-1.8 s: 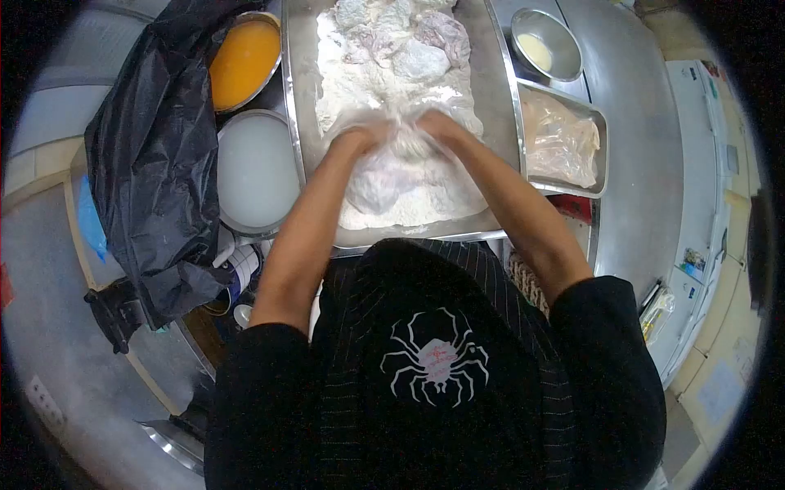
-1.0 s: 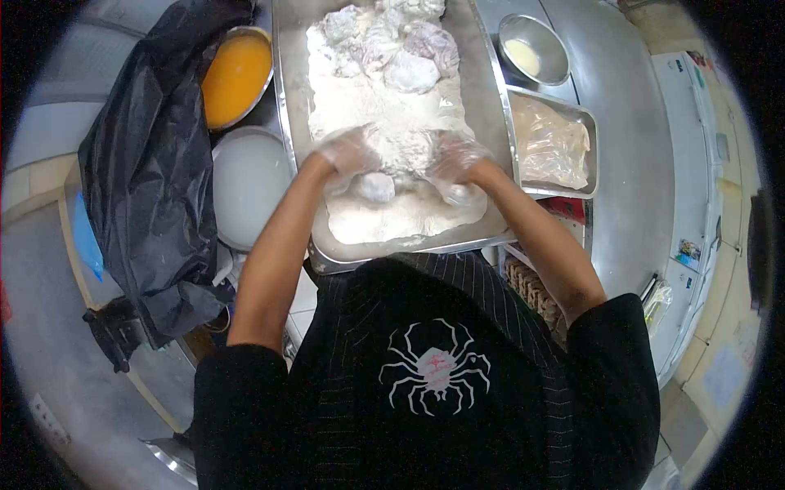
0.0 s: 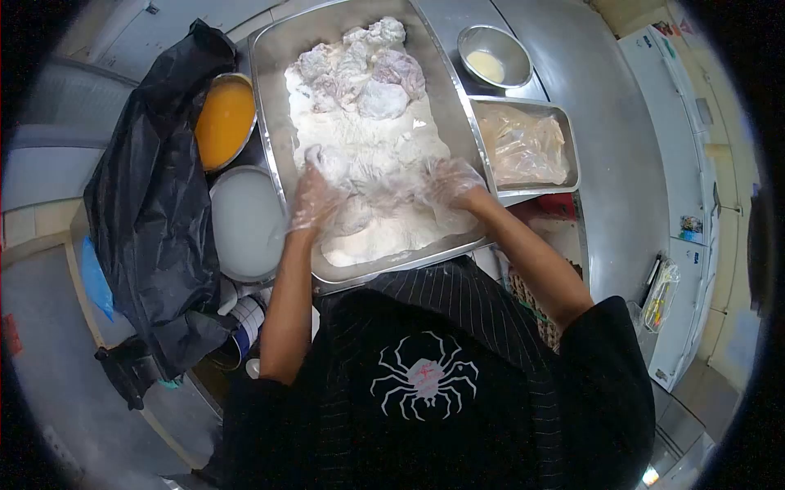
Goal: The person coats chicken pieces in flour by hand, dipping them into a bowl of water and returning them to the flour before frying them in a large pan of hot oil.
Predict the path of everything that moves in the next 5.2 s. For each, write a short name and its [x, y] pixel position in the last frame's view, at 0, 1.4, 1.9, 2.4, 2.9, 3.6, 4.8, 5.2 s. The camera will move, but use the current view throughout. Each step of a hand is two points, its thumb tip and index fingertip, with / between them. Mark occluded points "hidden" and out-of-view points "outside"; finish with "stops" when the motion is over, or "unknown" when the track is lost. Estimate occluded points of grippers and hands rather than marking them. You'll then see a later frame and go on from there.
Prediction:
flour-coated chicken piece: [331, 165] [371, 180] [345, 231] [347, 194] [330, 180] [361, 195] [343, 202] [333, 188]
flour-coated chicken thigh: [423, 184] [427, 181] [407, 205] [407, 205] [436, 194] [407, 198] [403, 213] [405, 175]
left hand: [352, 179]/[325, 148] [378, 179]/[369, 175] [345, 221]/[329, 200] [365, 198]/[349, 181] [347, 192]/[317, 167] [360, 176]/[366, 159] [336, 198]/[329, 186] [338, 194]/[318, 174]
right hand: [423, 192]/[437, 173] [439, 176]/[439, 165] [430, 204]/[431, 184] [441, 195]/[433, 176] [458, 185]/[446, 162] [419, 185]/[413, 174] [426, 206]/[414, 189] [420, 183]/[413, 164]

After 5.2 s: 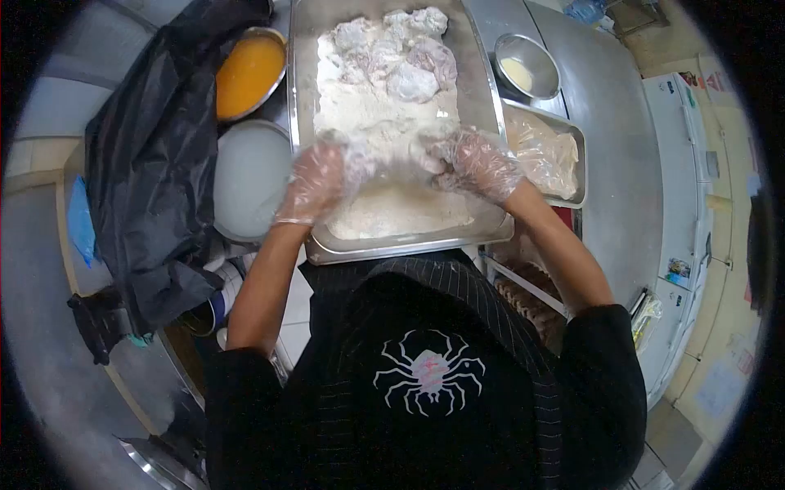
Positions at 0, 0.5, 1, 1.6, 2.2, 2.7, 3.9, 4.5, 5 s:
flour-coated chicken piece: [352, 157] [355, 150] [233, 166] [215, 200] [235, 200] [233, 199] [214, 200] [216, 200] [227, 181]
flour-coated chicken thigh: [432, 154] [434, 161] [255, 117] [250, 192] [262, 173] [252, 179] [228, 187] [229, 189] [249, 172]
left hand: [360, 161]/[342, 137] [339, 153]/[322, 130] [211, 185]/[205, 177] [215, 210]/[202, 201] [223, 208]/[217, 201] [225, 205]/[220, 198] [191, 216]/[190, 215] [194, 216]/[190, 213] [197, 198]/[192, 192]
right hand: [443, 166]/[440, 147] [447, 169]/[435, 131] [283, 117]/[255, 85] [244, 177]/[239, 162] [248, 168]/[244, 160] [243, 167]/[238, 163] [209, 170]/[204, 166] [206, 174]/[204, 169] [240, 151]/[226, 141]

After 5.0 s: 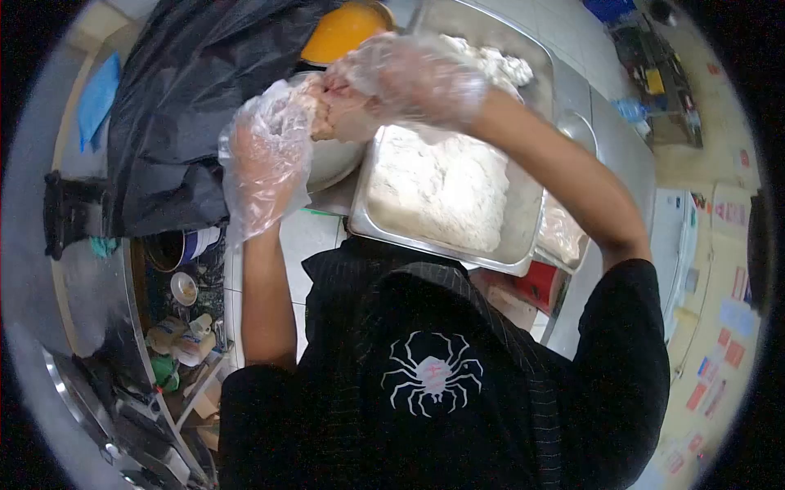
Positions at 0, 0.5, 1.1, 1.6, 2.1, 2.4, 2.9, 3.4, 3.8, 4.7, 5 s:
flour-coated chicken piece: [316, 110] [448, 153] [442, 160] [442, 160] [442, 160] [438, 140] hidden hidden hidden hidden hidden
flour-coated chicken thigh: [356, 113] [470, 177] [483, 174] [483, 174] [483, 174] [509, 151] hidden hidden hidden hidden hidden
left hand: [291, 107]/[285, 99] [453, 171]/[462, 144] [438, 179]/[419, 179] [443, 151]/[453, 183] [456, 146]/[473, 167] [459, 104]/[452, 113] [471, 128]/[453, 132] [454, 106]/[435, 93] [443, 165]/[434, 141] [423, 175]/[436, 149] [430, 150]/[419, 149]
right hand: [373, 87]/[365, 70] [489, 155]/[479, 141] [489, 224]/[494, 212] [458, 227]/[458, 222] [478, 192]/[470, 190] [504, 158]/[504, 164] [464, 161]/[471, 159] [492, 136]/[497, 140] [462, 184]/[457, 153] [466, 190]/[465, 161] [479, 177]/[476, 158]

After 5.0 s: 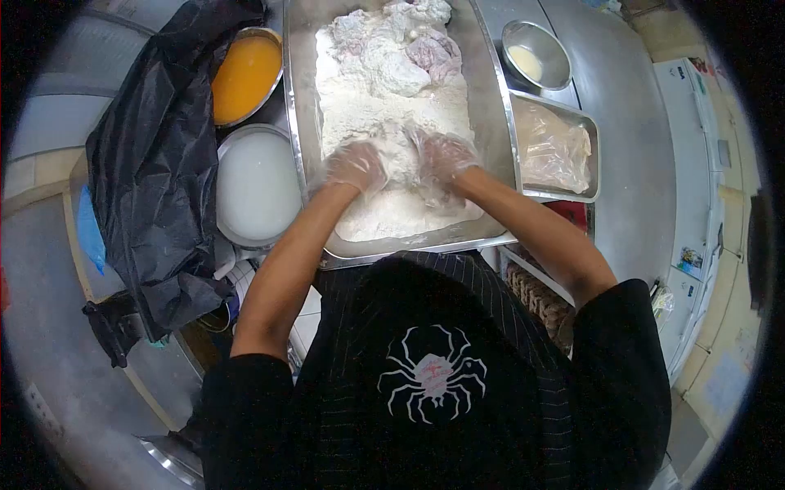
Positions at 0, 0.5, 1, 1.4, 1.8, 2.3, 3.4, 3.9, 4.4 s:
left hand: [373, 146]/[363, 149] [378, 145]/[368, 135] [386, 170]/[374, 138] [376, 161]/[359, 152] [386, 163]/[377, 152] [382, 164]/[374, 159] [380, 192]/[373, 166] [371, 162]/[372, 130] [406, 142]/[403, 122]
right hand: [431, 152]/[421, 131] [436, 163]/[427, 134] [438, 175]/[443, 147] [454, 189]/[457, 175] [436, 185]/[438, 181] [452, 199]/[451, 188] [429, 221]/[438, 203] [462, 179]/[468, 174] [446, 161]/[434, 145]

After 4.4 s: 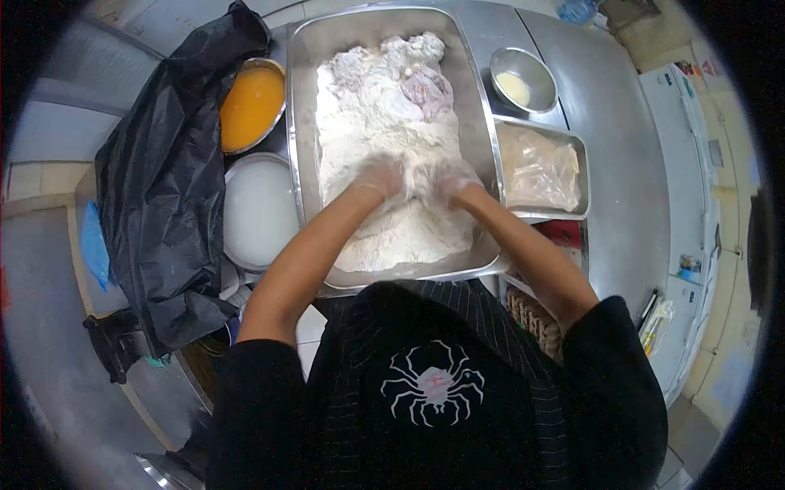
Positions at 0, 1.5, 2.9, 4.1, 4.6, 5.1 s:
left hand: [401, 173]/[398, 154] [375, 224]/[372, 187] [368, 215]/[365, 215] [384, 225]/[378, 213] [390, 177]/[373, 154] [387, 199]/[390, 164]
right hand: [438, 188]/[427, 174] [437, 219]/[439, 207] [432, 207]/[429, 180] [425, 214]/[419, 190] [418, 175]/[421, 169] [427, 208]/[430, 189]

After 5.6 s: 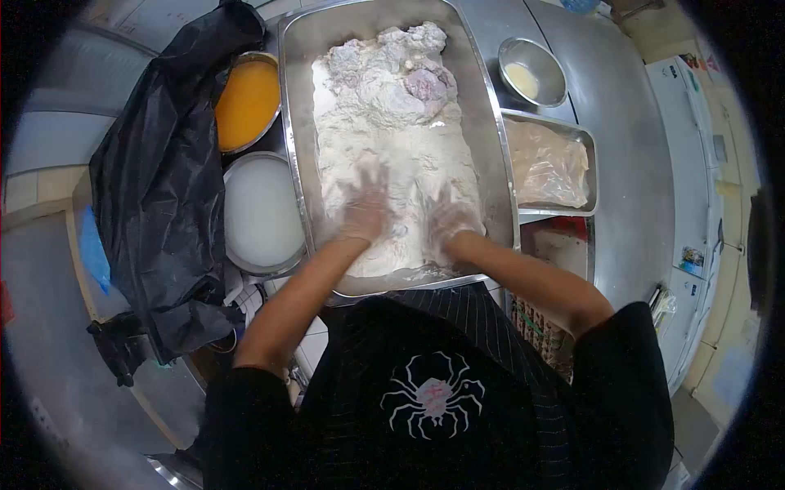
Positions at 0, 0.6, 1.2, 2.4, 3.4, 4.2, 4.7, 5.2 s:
round white floured chicken piece: [399, 99] [399, 99] hidden [386, 103] [441, 93] [432, 118] [432, 118] hidden
flour-coated chicken piece: hidden hidden [413, 155] [413, 155] [413, 155] [454, 162] [458, 134] [412, 95]
left hand: [386, 203]/[385, 164] [385, 198]/[380, 182] [386, 103]/[380, 86] [362, 106]/[358, 97] [413, 103]/[404, 85] [374, 165]/[369, 145] [343, 151]/[340, 135] [348, 110]/[343, 102]
right hand: [444, 220]/[436, 197] [439, 200]/[433, 171] [413, 75]/[405, 59] [450, 147]/[448, 118] [453, 168]/[437, 148] [461, 159]/[468, 138] [466, 132]/[475, 116] [392, 102]/[401, 89]

